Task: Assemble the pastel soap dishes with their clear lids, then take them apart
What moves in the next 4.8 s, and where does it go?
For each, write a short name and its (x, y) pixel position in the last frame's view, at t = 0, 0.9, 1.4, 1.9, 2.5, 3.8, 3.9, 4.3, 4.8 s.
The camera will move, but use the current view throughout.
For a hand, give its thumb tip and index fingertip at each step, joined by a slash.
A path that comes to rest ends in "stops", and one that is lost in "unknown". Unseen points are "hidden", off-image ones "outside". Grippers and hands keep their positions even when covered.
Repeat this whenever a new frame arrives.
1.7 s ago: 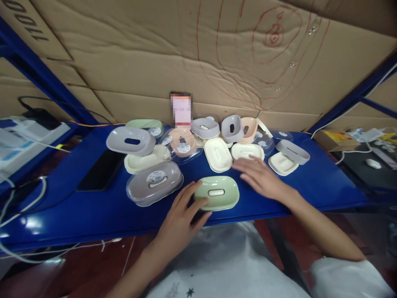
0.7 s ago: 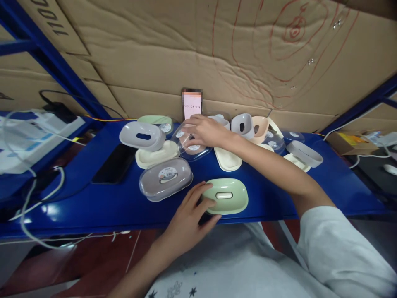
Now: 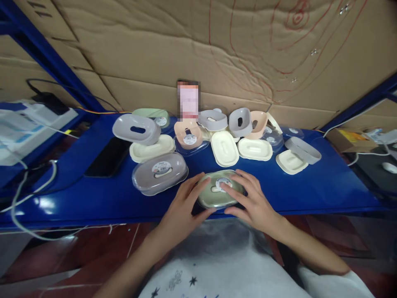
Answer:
green soap dish insert: (220, 190) (220, 191) (221, 189) (222, 190) (222, 190) (330, 150) stops
clear lid with sticker: (221, 187) (222, 187) (223, 185) (225, 186) (225, 186) (332, 149) stops
cream soap dish base: (225, 148) (225, 148) (225, 148) (225, 148) (225, 148) (228, 168) (229, 171) (237, 181) (229, 179)
gray soap dish insert: (240, 122) (240, 122) (240, 122) (240, 122) (240, 122) (240, 121) (242, 122) (233, 162) (223, 165)
left hand: (211, 206)/(210, 179) (211, 208)/(211, 181) (210, 207)/(211, 181) (213, 207)/(212, 183) (211, 208)/(211, 181) (231, 190)/(239, 187) (231, 195)/(240, 190) (220, 183)/(237, 180) (217, 180)/(225, 174)
right hand: (226, 209)/(221, 186) (228, 208)/(216, 190) (233, 205)/(221, 186) (233, 207)/(223, 189) (237, 206)/(227, 191) (244, 141)/(239, 128) (244, 139)/(239, 131) (249, 175)/(244, 173) (233, 184)/(226, 178)

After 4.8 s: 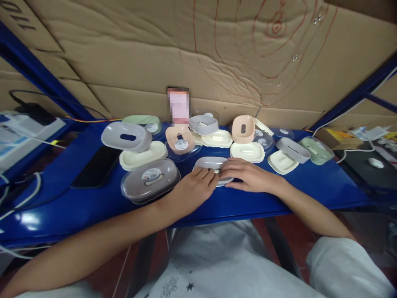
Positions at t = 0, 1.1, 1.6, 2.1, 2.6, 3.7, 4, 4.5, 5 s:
cream soap dish base: (218, 183) (229, 201) hidden hidden hidden hidden hidden hidden hidden
gray soap dish insert: (213, 170) (222, 186) (227, 178) (227, 180) (308, 188) (318, 177) stops
clear lid with sticker: (182, 147) (196, 146) (228, 175) (227, 177) (309, 186) (320, 175) stops
cream soap dish base: (247, 152) (247, 152) (247, 152) (247, 152) (247, 152) (227, 175) (229, 182) (224, 180) (225, 174)
peach soap dish insert: (243, 128) (243, 128) (243, 128) (243, 128) (243, 128) (234, 145) (222, 165) stops
left hand: (209, 184)/(217, 178) (221, 200)/(218, 195) (224, 197)/(226, 168) (223, 198)/(226, 170) (225, 200)/(228, 178) (217, 184)/(219, 172) (217, 183)/(221, 170) (216, 181)/(221, 171) (214, 178)/(222, 170)
right hand: (226, 188)/(218, 182) (206, 161)/(197, 140) (232, 196)/(225, 176) (233, 198)/(224, 180) (307, 200)/(310, 183) (242, 160)/(234, 156) (233, 188)/(223, 175) (228, 186)/(219, 174) (234, 175)/(225, 168)

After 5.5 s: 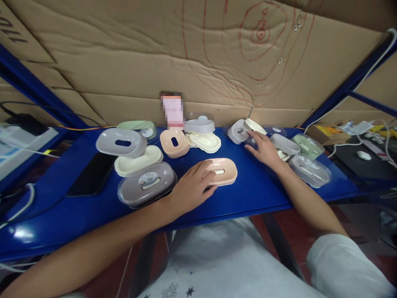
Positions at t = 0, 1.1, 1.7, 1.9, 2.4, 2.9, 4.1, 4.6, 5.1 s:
peach soap dish insert: (220, 171) (217, 170) (238, 151) (241, 147) stops
clear lid with sticker: (247, 137) (217, 167) (238, 149) (242, 145) stops
cream soap dish base: (206, 142) (206, 142) (206, 142) (206, 143) (214, 174) (217, 177) (214, 173) (220, 179) (226, 186)
gray soap dish insert: (199, 126) (199, 126) (199, 126) (199, 126) (199, 126) (212, 154) (205, 144) (209, 154) (221, 169)
cream soap dish base: hidden hidden hidden hidden (200, 137) (214, 165) (206, 154) (199, 157) (190, 160)
left hand: (214, 184)/(217, 175) (212, 182)/(214, 156) (216, 188)/(219, 165) (213, 182)/(217, 172) (212, 187)/(214, 181) (212, 185)/(219, 174) (203, 165)/(205, 160) (209, 171)/(209, 165) (216, 185)/(218, 181)
right hand: (246, 146)/(247, 132) (230, 184)/(218, 170) (236, 163)/(234, 148) (216, 159)/(212, 146) (222, 148)/(210, 144) (225, 166)/(218, 158) (225, 162)/(210, 156) (218, 171)/(216, 168) (234, 188)/(231, 178)

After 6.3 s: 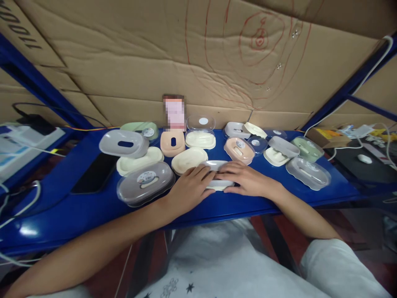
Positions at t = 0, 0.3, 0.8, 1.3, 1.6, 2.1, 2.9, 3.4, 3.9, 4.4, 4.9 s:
cream soap dish base: (218, 186) (224, 191) (226, 196) (226, 194) hidden hidden hidden hidden hidden hidden hidden
gray soap dish insert: (218, 173) (220, 178) (223, 181) (222, 180) (221, 180) (224, 180) (263, 169) (255, 151) stops
clear lid with sticker: (256, 143) (256, 143) (253, 149) (232, 154) (221, 173) (225, 176) (264, 167) (256, 149) stops
cream soap dish base: (189, 160) (189, 160) (189, 160) (189, 160) (189, 160) (189, 160) (193, 149) (190, 142) (177, 159) (195, 151) (195, 154)
peach soap dish insert: (173, 142) (173, 142) (173, 142) (173, 142) (173, 142) (173, 142) (173, 142) (173, 142) (172, 143) (221, 162) (207, 167)
left hand: (213, 189)/(215, 173) (213, 192)/(218, 179) (216, 197)/(219, 183) (215, 193)/(215, 157) (214, 192)/(216, 160) (214, 189)/(221, 170) (210, 182)/(213, 168) (207, 180)/(213, 172) (215, 189)/(218, 187) (211, 191)/(213, 189) (195, 184)/(205, 169)
right hand: (223, 192)/(214, 179) (241, 165)/(231, 160) (245, 158)/(244, 142) (247, 161)/(238, 151) (236, 178)/(223, 172) (230, 200)/(221, 178) (263, 180)/(264, 165) (230, 168)/(206, 158) (169, 158)/(162, 148) (237, 174)/(228, 163) (216, 183)/(206, 162)

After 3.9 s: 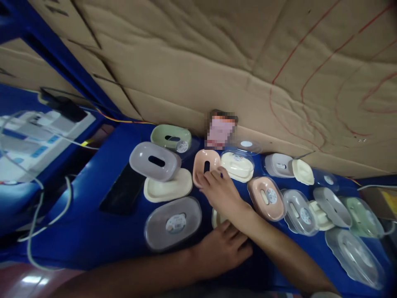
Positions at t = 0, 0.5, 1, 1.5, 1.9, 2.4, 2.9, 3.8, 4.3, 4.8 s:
cream soap dish base: (218, 219) (236, 217) (232, 226) hidden hidden hidden hidden hidden hidden hidden
peach soap dish insert: (207, 167) (264, 225) (243, 215) (232, 217) (234, 219) (239, 220) (237, 219) (236, 202) stops
clear lid with sticker: (238, 162) (238, 162) (238, 162) (238, 162) (238, 162) (243, 180) (237, 215) (236, 199) stops
gray soap dish with clear lid: (173, 223) (173, 223) (173, 223) (173, 223) (173, 223) (173, 223) (173, 223) (175, 228) (138, 238) (128, 234)
gray soap dish insert: (155, 161) (155, 161) (155, 161) (155, 161) (155, 161) (155, 161) (155, 161) (155, 161) (161, 179) (174, 195)
cream soap dish base: (168, 185) (168, 185) (168, 185) (168, 185) (168, 185) (168, 185) (168, 185) (168, 185) (177, 208) (191, 230)
left hand: (246, 252)/(249, 248) (243, 257)/(245, 255) (225, 235)/(242, 226) (225, 238)/(235, 226) (228, 240)/(236, 228) (227, 236)/(223, 210) (225, 234)/(225, 211) (186, 241)/(184, 223) (149, 252)/(149, 238) (148, 244)/(138, 234)
right hand: (203, 190)/(197, 175) (282, 256)/(277, 242) (248, 243)/(246, 219) (260, 241)/(236, 228) (250, 221)/(240, 207) (260, 203)/(251, 188) (255, 239)/(243, 229) (219, 211)/(205, 203) (169, 215)/(172, 204) (178, 226)/(175, 207)

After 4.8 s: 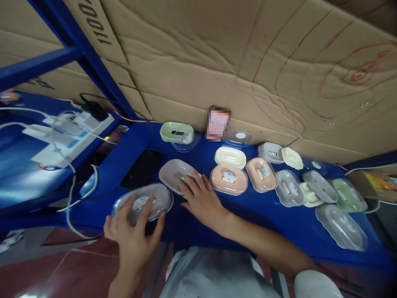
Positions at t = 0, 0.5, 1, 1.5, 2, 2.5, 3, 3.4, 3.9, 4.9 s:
peach soap dish insert: (229, 180) (229, 180) (229, 180) (229, 180) (229, 180) (229, 180) (229, 180) (229, 180) (229, 180) (175, 203)
clear lid with sticker: (229, 176) (229, 176) (229, 176) (229, 176) (229, 176) (229, 176) (229, 176) (229, 176) (229, 176) (174, 201)
gray soap dish with clear lid: (143, 204) (173, 179) (173, 173) stops
gray soap dish insert: (180, 176) (220, 209) (211, 215) (233, 218) (237, 214) (241, 215) (239, 218) (241, 217) (242, 217) (212, 179)
cream soap dish base: (195, 202) (209, 221) hidden hidden hidden hidden hidden hidden hidden hidden
clear lid with sticker: (239, 137) (239, 137) (239, 137) (239, 137) (251, 197) (241, 212) (240, 217) (242, 217) (244, 218) (214, 176)
left hand: (160, 213)/(154, 196) (186, 196)/(191, 180) (199, 227)/(207, 211) (225, 232)/(229, 216) (230, 230)/(226, 199) (232, 231)/(231, 195) (229, 230)/(235, 198) (228, 229)/(234, 198) (237, 236)/(240, 200) (172, 208)/(172, 195)
right hand: (184, 200)/(181, 184) (230, 237)/(224, 221) (222, 237)/(215, 227) (247, 148)/(245, 137) (264, 199)/(258, 194) (244, 233)/(244, 207) (243, 234)/(236, 220) (247, 232)/(239, 216) (246, 233)/(240, 219) (237, 174)/(229, 163)

